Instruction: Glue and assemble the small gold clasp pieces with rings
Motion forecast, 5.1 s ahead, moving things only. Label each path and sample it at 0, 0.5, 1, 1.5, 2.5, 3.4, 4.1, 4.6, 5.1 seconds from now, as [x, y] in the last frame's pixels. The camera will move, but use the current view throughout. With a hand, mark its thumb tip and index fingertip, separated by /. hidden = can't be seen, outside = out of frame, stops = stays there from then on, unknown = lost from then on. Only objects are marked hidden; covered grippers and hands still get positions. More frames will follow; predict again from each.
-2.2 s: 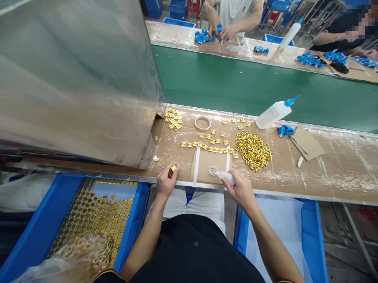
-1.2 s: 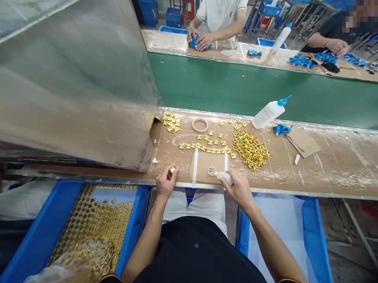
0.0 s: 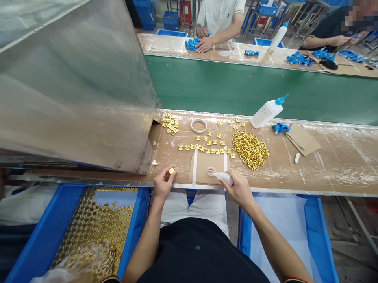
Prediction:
small white glue bottle: [223, 178] [224, 177] [224, 178] [225, 178] [216, 125] [210, 118] stops
square gold clasp piece: [171, 171] [171, 171] [171, 171] [171, 171] [171, 171] [179, 179] [205, 213] [205, 187] [204, 179]
left hand: [174, 172]/[172, 167] [174, 172]/[172, 167] [174, 172]/[173, 167] [174, 172]/[173, 167] [173, 173]/[174, 168] [182, 182]/[182, 177] [210, 219]/[211, 210] [208, 190]/[207, 184] [207, 181]/[206, 178]
right hand: [220, 176]/[222, 178] [220, 177]/[222, 177] [220, 176]/[222, 177] [221, 178]/[224, 176] [213, 127]/[214, 126] [214, 175]/[210, 175] [206, 213]/[205, 219] [217, 173]/[215, 172] [216, 169]/[211, 171]

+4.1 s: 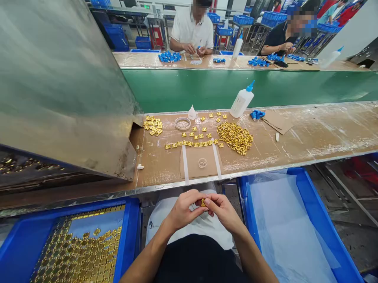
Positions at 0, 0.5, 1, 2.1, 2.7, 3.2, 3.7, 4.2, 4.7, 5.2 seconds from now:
square gold clasp piece: [203, 202] [199, 177] [197, 170] [195, 168] [195, 171] stops
thin glue applicator stick: hidden [207, 161] [204, 158] [207, 157] [207, 161] [199, 168] stops
left hand: [208, 206]/[209, 198] [202, 179]/[201, 175] [200, 171]/[199, 169] [197, 170]/[198, 166] [198, 173]/[197, 169] stops
right hand: [203, 199]/[204, 210] [208, 161]/[206, 161] [207, 156]/[202, 160] [212, 153]/[210, 157] [212, 159]/[210, 160] [204, 165]/[201, 166] [202, 167]/[199, 168] stops

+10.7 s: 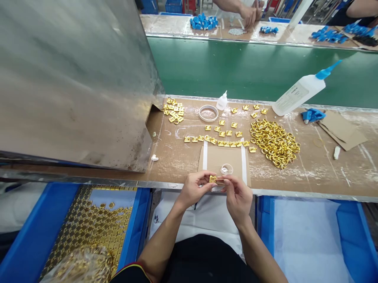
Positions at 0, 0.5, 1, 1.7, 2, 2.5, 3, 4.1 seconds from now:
thin glue applicator stick: [221, 180] [231, 169] [232, 169] [233, 175] [223, 180] stops
right hand: [226, 179]/[220, 179] [237, 169]/[231, 170] [238, 168]/[232, 169] [241, 176]/[236, 175] [230, 180]/[224, 179] [228, 180]/[222, 180] stops

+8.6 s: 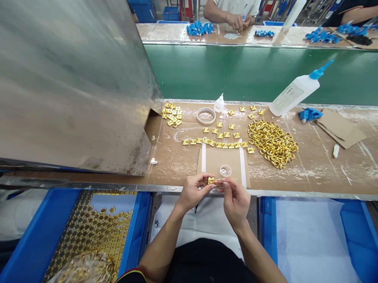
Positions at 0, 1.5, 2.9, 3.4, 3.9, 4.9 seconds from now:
square gold clasp piece: [211, 181] [211, 182] [79, 269] outside outside [160, 247]
left hand: [216, 185]/[215, 178] [215, 187]/[215, 177] outside/[91, 242] outside/[68, 267] outside/[83, 261] [153, 263]/[166, 233]
right hand: [225, 182]/[219, 182] [235, 173]/[237, 164] [44, 212]/[57, 207] unknown

